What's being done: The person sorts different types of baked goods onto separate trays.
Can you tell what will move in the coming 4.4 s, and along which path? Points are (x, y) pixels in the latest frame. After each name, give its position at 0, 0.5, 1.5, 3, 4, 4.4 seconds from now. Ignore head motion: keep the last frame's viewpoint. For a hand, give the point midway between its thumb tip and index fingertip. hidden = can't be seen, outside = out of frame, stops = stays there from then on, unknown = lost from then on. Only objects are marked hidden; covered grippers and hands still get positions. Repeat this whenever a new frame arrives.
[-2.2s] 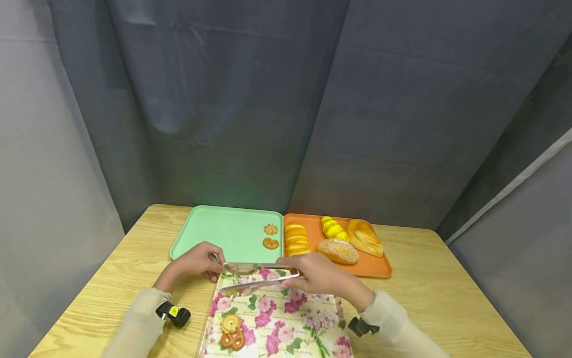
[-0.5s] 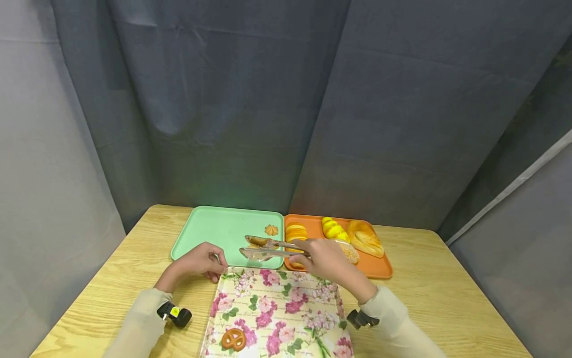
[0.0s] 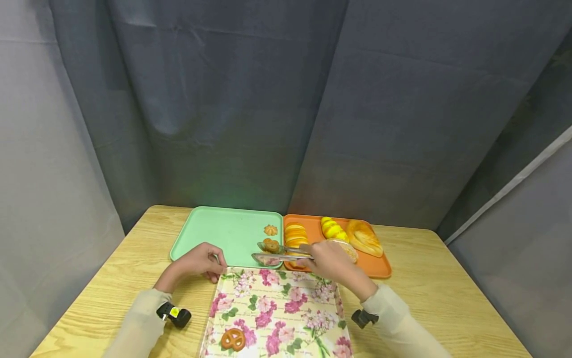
metal tongs: (282, 254) (283, 251) (267, 276) (255, 316) (255, 305) (252, 313)
right hand: (306, 256) (305, 254) (290, 274) (281, 303) (282, 293) (275, 305)

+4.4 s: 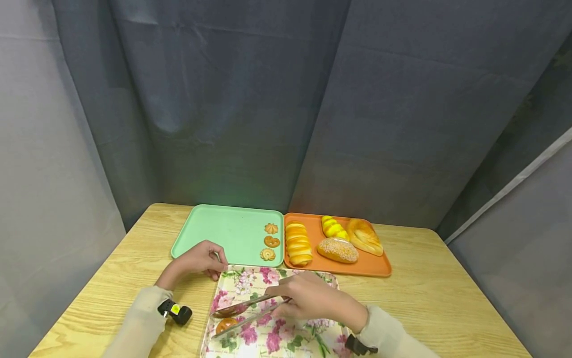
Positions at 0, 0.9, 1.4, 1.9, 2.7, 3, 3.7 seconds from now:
metal tongs: (253, 310) (263, 280) (271, 246) (267, 245) (265, 242) (265, 241) hidden
dark brown pretzel cookie: (228, 326) (238, 288) (248, 248) stops
right hand: (276, 303) (287, 277) (295, 250) (289, 247) (285, 244) (286, 243) unknown

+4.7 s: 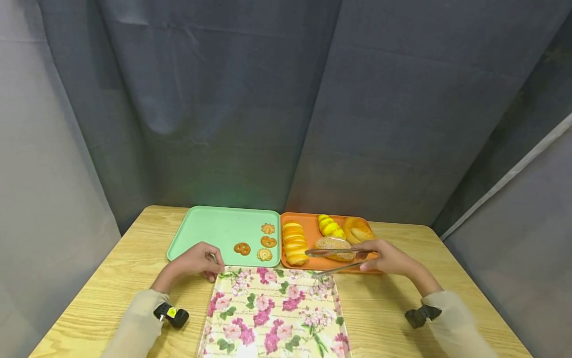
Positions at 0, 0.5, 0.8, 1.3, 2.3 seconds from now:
metal tongs: (341, 260) (366, 274) (369, 279) (371, 286) hidden
right hand: (360, 255) (385, 269) (388, 274) (389, 281) unknown

